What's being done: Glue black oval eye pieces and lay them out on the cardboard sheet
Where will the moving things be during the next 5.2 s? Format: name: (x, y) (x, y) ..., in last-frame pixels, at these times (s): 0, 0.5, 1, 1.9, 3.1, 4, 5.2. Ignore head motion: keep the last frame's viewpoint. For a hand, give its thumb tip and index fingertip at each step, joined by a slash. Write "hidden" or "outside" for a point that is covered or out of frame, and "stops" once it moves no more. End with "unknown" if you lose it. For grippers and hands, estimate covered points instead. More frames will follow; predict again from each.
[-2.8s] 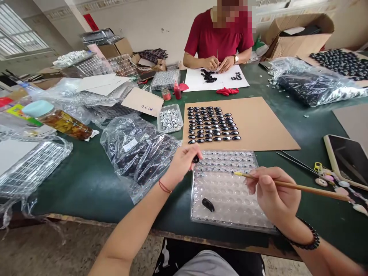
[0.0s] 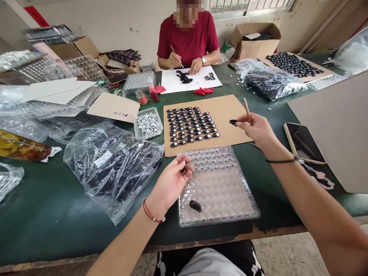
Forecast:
wooden pick-up stick with yellow tip: hidden (205, 101) (211, 97) (213, 170) (229, 167) (242, 185) (238, 192)
black oval eye piece: (184, 167) (182, 164) (175, 161) (173, 160) (177, 167) (185, 173) (185, 174)
small silver rhinestone: hidden hidden hidden (194, 179) (200, 186) (198, 172) (196, 172)
left hand: (186, 162)/(187, 157) (184, 162)/(188, 158) (180, 159)/(182, 166) (183, 157)/(182, 159) (189, 165)/(191, 166) (194, 171)/(197, 174) (196, 171)/(197, 178)

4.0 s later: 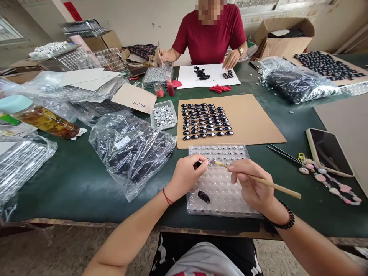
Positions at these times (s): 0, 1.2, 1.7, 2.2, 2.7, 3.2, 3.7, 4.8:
wooden pick-up stick with yellow tip: (258, 179) (253, 185) (254, 177) (254, 175) (255, 175) (257, 176) (258, 178) (222, 165)
left hand: (206, 162)/(208, 166) (208, 163)/(208, 170) (210, 161)/(210, 168) (210, 160)/(209, 168) (210, 160)/(210, 167) (210, 159)/(212, 165) (210, 159)/(214, 163) (216, 166)/(215, 167)
right hand: (237, 176)/(229, 173) (234, 181)/(226, 175) (238, 175)/(228, 173) (237, 173)/(229, 172) (238, 172)/(230, 172) (239, 172)/(230, 171) (239, 173)/(230, 172) (223, 170)/(216, 166)

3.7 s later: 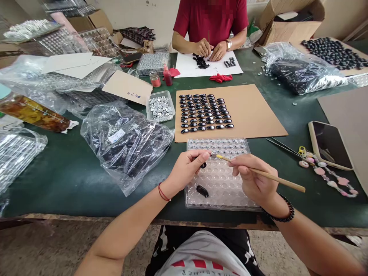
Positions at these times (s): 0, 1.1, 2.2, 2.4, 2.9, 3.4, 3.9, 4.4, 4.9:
wooden pick-up stick with yellow tip: (260, 172) (221, 159) (298, 122) (223, 136) (227, 154) (231, 161) (255, 152) (266, 149) (258, 155)
black oval eye piece: (195, 158) (198, 163) (191, 143) (185, 140) (183, 151) (195, 158) (186, 151) (191, 152) (196, 153)
small silver rhinestone: (213, 156) hidden hidden (285, 139) stops
small silver rhinestone: hidden hidden hidden hidden (197, 155) (208, 154) (215, 152) (220, 153) (214, 153)
left hand: (209, 153)/(212, 157) (215, 160)/(214, 161) (193, 139)/(195, 141) (187, 136)/(189, 138) (198, 143)/(193, 153) (207, 156)/(205, 160) (202, 148)/(200, 154) (201, 146)/(203, 146) (207, 154)/(205, 154)
right hand: (239, 167)/(230, 166) (222, 164)/(215, 160) (293, 122)/(273, 127) (211, 142)/(210, 150) (216, 156)/(212, 155) (220, 162)/(215, 161) (238, 152)/(234, 156) (257, 147)/(246, 151) (244, 155)/(237, 156)

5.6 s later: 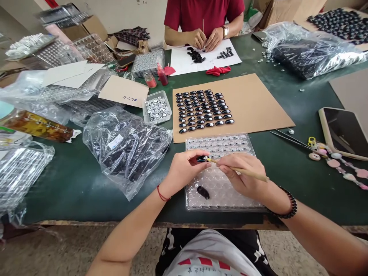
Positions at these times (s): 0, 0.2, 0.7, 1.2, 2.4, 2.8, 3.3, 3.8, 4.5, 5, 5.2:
wooden pick-up stick with yellow tip: (240, 170) (238, 170) (221, 152) (233, 151) (272, 99) (228, 80) (217, 84) (261, 93) (273, 132) (280, 136) (278, 132)
black oval eye piece: (202, 159) (202, 160) (206, 165) (215, 160) (254, 106) (222, 91) (217, 93) stops
black oval eye piece: hidden hidden hidden hidden hidden hidden hidden hidden (151, 144) (179, 150) (191, 160)
clear plastic bag of black pieces: (125, 149) (125, 149) (125, 149) (122, 145) (119, 143) (121, 148) (124, 145) (123, 151) stops
left hand: (212, 165)/(210, 155) (211, 163)/(210, 156) (215, 170)/(218, 163) (168, 128)/(168, 126) (168, 128)/(166, 130) (158, 109)/(157, 113) (167, 158)/(169, 155) (171, 146)/(166, 140) (159, 138)/(159, 137) (184, 138)/(190, 134) (201, 144)/(203, 145)
right hand: (221, 167)/(218, 169) (220, 170)/(217, 170) (212, 164)/(211, 159) (218, 162)/(217, 158) (256, 108)/(257, 106) (225, 90)/(223, 90) (218, 91)/(217, 91) (238, 104)/(235, 104) (257, 136)/(258, 146) (274, 133)/(258, 147) (259, 130)/(251, 149)

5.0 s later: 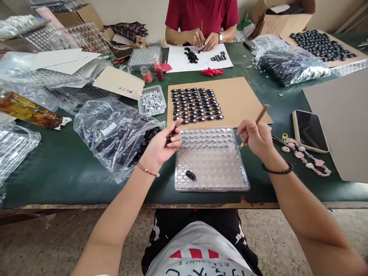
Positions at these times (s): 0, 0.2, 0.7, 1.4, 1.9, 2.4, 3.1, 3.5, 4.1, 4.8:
wooden pick-up stick with yellow tip: (255, 125) (250, 118) (240, 138) (222, 158) (237, 145) (252, 140) (227, 155) (228, 157) (229, 148) (220, 136)
black oval eye piece: (171, 136) (181, 146) (187, 151) (186, 148) (184, 147) (165, 124) (195, 150) (196, 151) (196, 153) (202, 149)
small silver rhinestone: hidden (219, 140) (207, 143) (199, 143) (201, 140) (208, 141) (198, 149) (199, 149) hidden hidden
left hand: (176, 126)/(182, 123) (190, 131)/(193, 133) (203, 151)/(195, 156) (197, 145)/(195, 152) (197, 145)/(198, 143) (167, 115)/(174, 117) (202, 157)/(204, 149) (203, 156)/(204, 149) (204, 157)/(205, 154) (203, 154)/(203, 145)
right hand: (249, 122)/(238, 136) (236, 116)/(231, 135) (215, 139)/(221, 147) (205, 155)/(205, 154) (215, 144)/(213, 145) (235, 139)/(228, 142) (211, 153)/(207, 158) (210, 155)/(207, 159) (211, 147)/(211, 157) (206, 148)/(207, 142)

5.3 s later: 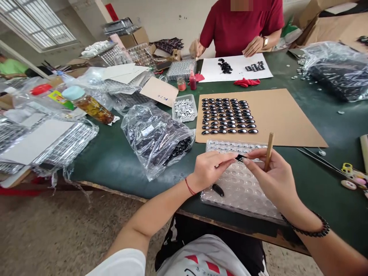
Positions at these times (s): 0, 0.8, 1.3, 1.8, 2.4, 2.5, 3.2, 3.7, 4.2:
wooden pick-up stick with yellow tip: (269, 152) (253, 160) (259, 150) (265, 93) (243, 92) (241, 93) (245, 114) (251, 145) (283, 146)
black oval eye piece: (240, 158) (237, 163) (237, 160) (252, 101) (242, 98) (240, 99) hidden hidden hidden
black oval eye piece: hidden hidden hidden (199, 143) (199, 143) (199, 143) (199, 143) (202, 140) (207, 138)
left hand: (234, 163)/(237, 156) (234, 168)/(230, 167) (231, 162)/(225, 169) (201, 142)/(199, 135) (203, 141)/(209, 139) (203, 142)/(208, 139) (201, 140)/(201, 143) (206, 137)/(207, 138) (208, 137)/(211, 137)
right hand: (245, 161)/(250, 157) (239, 166)/(240, 162) (244, 160)/(243, 158) (256, 101)/(254, 100) (242, 99)/(242, 101) (242, 99)/(242, 102) unknown

